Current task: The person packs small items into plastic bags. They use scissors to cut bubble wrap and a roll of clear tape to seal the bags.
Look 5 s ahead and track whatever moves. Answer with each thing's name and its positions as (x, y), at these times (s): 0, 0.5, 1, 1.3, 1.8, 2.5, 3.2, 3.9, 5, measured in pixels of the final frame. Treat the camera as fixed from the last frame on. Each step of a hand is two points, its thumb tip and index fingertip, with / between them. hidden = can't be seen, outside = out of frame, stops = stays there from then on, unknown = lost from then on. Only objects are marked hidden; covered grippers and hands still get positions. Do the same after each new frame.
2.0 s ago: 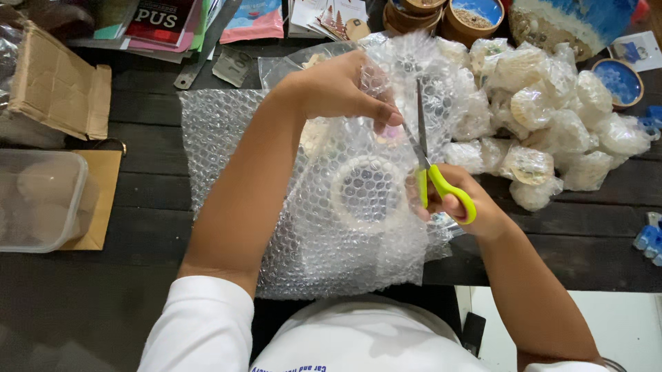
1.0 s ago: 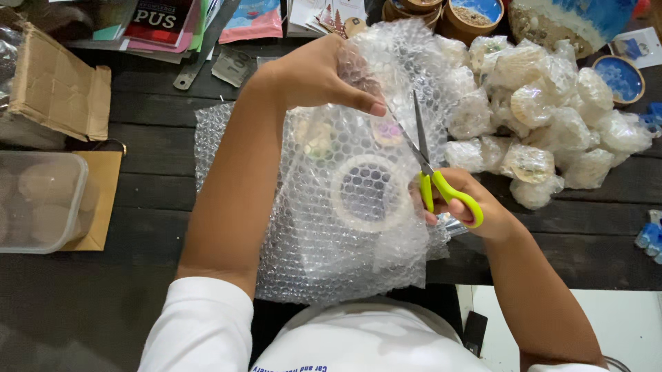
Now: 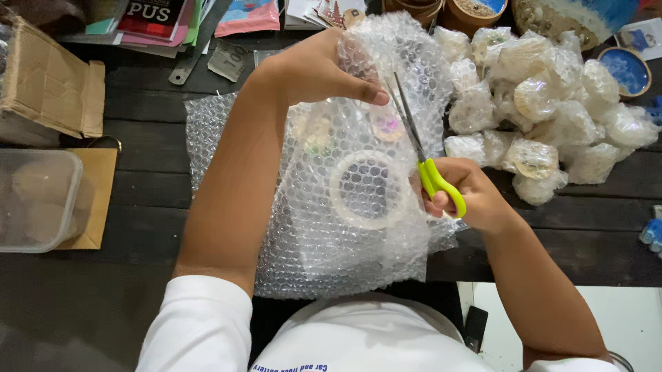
scissors with lime-green handles: (423, 162) (420, 157) (420, 156) (418, 149) (423, 148) (430, 146) (422, 153) (423, 149) (485, 108)
large bubble wrap sheet: (324, 186) (324, 184) (323, 185) (320, 184) (319, 187) (325, 187) (326, 189) (322, 198) (261, 169)
left hand: (390, 102)/(345, 91) (388, 103)/(372, 90) (392, 110)/(379, 93) (397, 120)/(384, 108) (399, 133)/(369, 82) (398, 117)/(423, 63) (407, 124)/(418, 83) (405, 146)/(392, 121) (279, 66)/(259, 7)
right hand: (435, 199)/(441, 203) (424, 196)/(434, 196) (416, 192)/(427, 195) (426, 191)/(417, 186) (415, 184)/(437, 192) (439, 181)/(436, 188) (426, 195)/(433, 195) (436, 184)/(426, 195) (451, 136)/(461, 121)

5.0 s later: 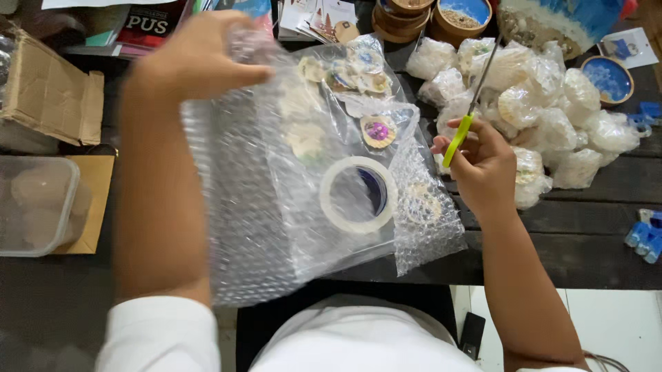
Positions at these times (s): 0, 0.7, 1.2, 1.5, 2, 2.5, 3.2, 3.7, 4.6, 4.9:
scissors with lime-green handles: (469, 116) (531, 225) (521, 234) (524, 234) (505, 252) stops
large bubble wrap sheet: (253, 176) (167, 158) stops
roll of clear tape: (358, 194) (358, 194) (316, 192) (261, 184) (228, 205) (214, 216) (351, 281) (335, 308) (198, 204) (197, 205)
small bubble wrap piece: (424, 202) (424, 202) (424, 202) (424, 202) (374, 213) (342, 246) (334, 257) (334, 257) (393, 189) (421, 186)
left hand: (270, 77)/(251, 21) (276, 139)/(272, 104) (323, 235)/(324, 219) (257, 226)/(250, 203) (222, 255)/(217, 226) (212, 266)/(202, 237) (289, 265)/(317, 280) (284, 274)/(296, 316) (239, 221)/(222, 210) (316, 223)/(309, 198)
right hand: (436, 143)/(446, 128) (542, 248)/(541, 222) (541, 258)/(543, 237) (545, 258)/(542, 226) (383, 287)/(380, 255) (401, 251)/(395, 253) (367, 352)/(402, 238) (353, 348)/(374, 285) (488, 201)/(497, 199) (522, 182)/(533, 180)

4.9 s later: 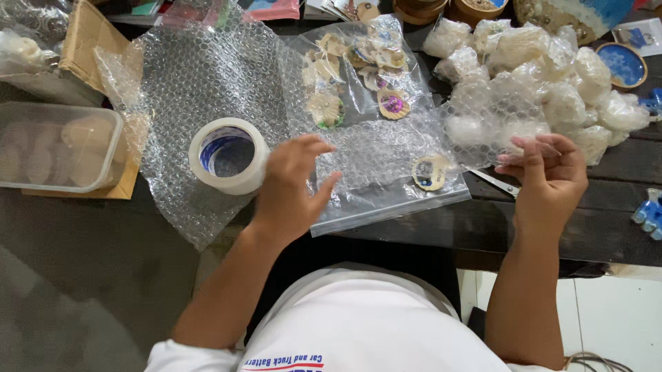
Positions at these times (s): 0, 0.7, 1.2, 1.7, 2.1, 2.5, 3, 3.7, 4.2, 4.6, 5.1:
scissors with lime-green handles: (511, 190) (511, 190) (511, 190) (511, 190) (511, 190) (511, 190) (511, 190) (521, 194) (515, 227) (498, 252) (469, 241)
small bubble wrap piece: (434, 139) (437, 157) (420, 136) (369, 151) (370, 158) (370, 157) (366, 165) (365, 152) (375, 153) stops
left hand: (336, 171)/(331, 147) (413, 155)/(419, 145) (374, 143)/(390, 146) (385, 116)/(390, 103) (387, 120)/(396, 103) (390, 120)/(392, 111) (392, 122)/(391, 117) (382, 123)/(384, 111) (382, 130)/(376, 132) (375, 120)/(378, 122) (375, 129)/(339, 115)
right hand: (530, 140)/(541, 140) (534, 123)/(541, 121) (516, 122)/(526, 130) (354, 223)/(354, 205) (421, 139)/(427, 127) (421, 139)/(425, 134) (411, 140)/(412, 135) (555, 223)/(550, 206) (517, 258)/(535, 268) (496, 290)/(502, 257) (514, 278)/(452, 272)

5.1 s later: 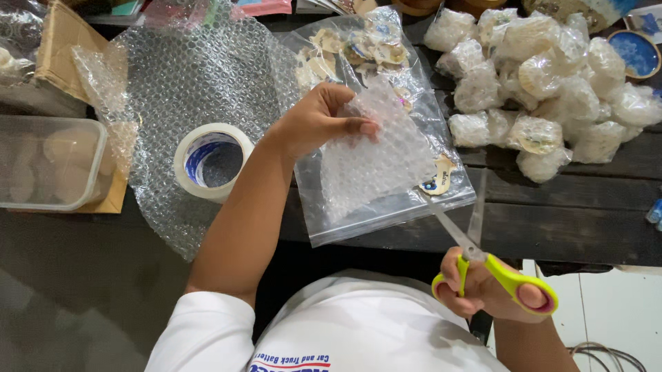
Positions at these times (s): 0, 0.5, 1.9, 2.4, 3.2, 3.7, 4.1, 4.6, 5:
scissors with lime-green handles: (477, 255) (454, 229) (430, 221) (417, 210) (411, 199) (501, 182) (537, 214) (532, 211) (525, 207)
small bubble wrap piece: (374, 157) (372, 162) (366, 173) (362, 187) (353, 198) (361, 160) (376, 162) (376, 162) (383, 160)
small bubble wrap piece: hidden hidden hidden hidden hidden hidden (350, 101) (233, 79) (251, 106)
left hand: (372, 134)/(333, 119) (372, 139)/(341, 133) (380, 152)/(376, 148) (376, 165)/(375, 162) (377, 183)/(383, 173) (373, 129)/(371, 120) (353, 77)/(353, 88) (261, 124)/(274, 102) (363, 155)/(357, 125)
right hand: (527, 297)/(458, 286) (502, 275)/(441, 265) (471, 270)/(424, 258) (468, 254)/(414, 245) (473, 238)/(409, 235) (517, 218)/(520, 188) (559, 240)/(557, 225) (547, 235)/(553, 217) (434, 191)/(459, 178)

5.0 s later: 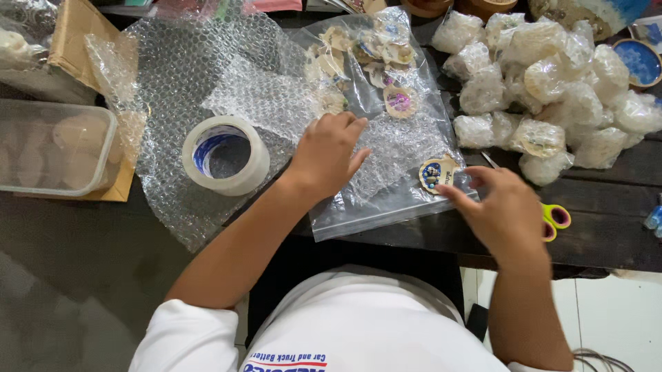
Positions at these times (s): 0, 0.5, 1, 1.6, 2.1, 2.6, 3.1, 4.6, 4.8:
small bubble wrap piece: (391, 155) (398, 154) (373, 166) (382, 177) (394, 178) (393, 186) (387, 185) (396, 189) (393, 187)
seashell with blue decoration: (438, 175) (451, 155) (390, 190) (389, 203) (388, 211) (384, 220) (387, 215) (389, 208) (390, 207)
left hand: (370, 151)/(365, 122) (369, 156)/(362, 155) (363, 183)/(368, 178) (384, 205)/(399, 186) (388, 224)/(402, 198) (385, 241)/(395, 212) (381, 228)/(390, 201) (373, 216)/(375, 179) (374, 221)/(373, 188)
right hand: (439, 189)/(464, 176) (446, 167)/(460, 150) (395, 195)/(397, 197) (389, 235)/(391, 225) (388, 233)/(392, 227) (392, 238)/(394, 236) (380, 251)/(380, 253) (402, 204)/(398, 195) (405, 199)/(400, 192)

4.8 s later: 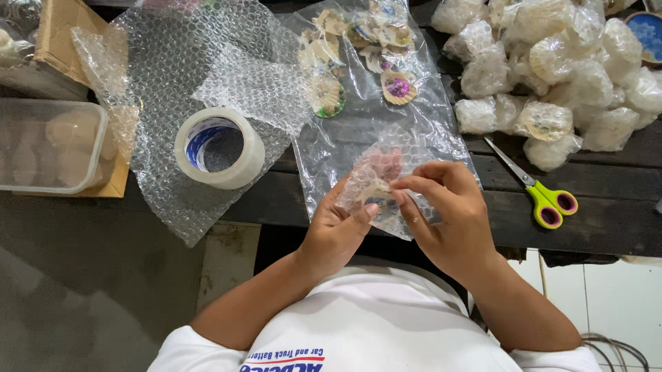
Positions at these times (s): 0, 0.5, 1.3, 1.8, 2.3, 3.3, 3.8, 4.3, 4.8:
small bubble wrap piece: (388, 178) (381, 175) (391, 182) (380, 179) (370, 178) (376, 185) (375, 186) (374, 180) (375, 173)
seashell with blue decoration: (381, 200) (381, 196) (393, 189) (382, 185) (370, 186) (376, 185) (375, 183) (373, 178) (375, 173)
left hand: (371, 213)/(370, 179) (376, 198)/(379, 157) (386, 212)/(376, 172) (379, 192)/(390, 181) (371, 214)/(367, 199) (371, 202)/(365, 204) (370, 183)/(373, 170) (368, 184)/(356, 154) (248, 154)/(230, 158)
right hand: (401, 190)/(396, 183) (381, 208)/(379, 185) (415, 200)/(413, 188) (393, 201)/(391, 192) (377, 203)/(377, 197) (385, 188)/(391, 157) (385, 189)/(389, 150) (377, 179)/(393, 138) (383, 168)/(410, 128)

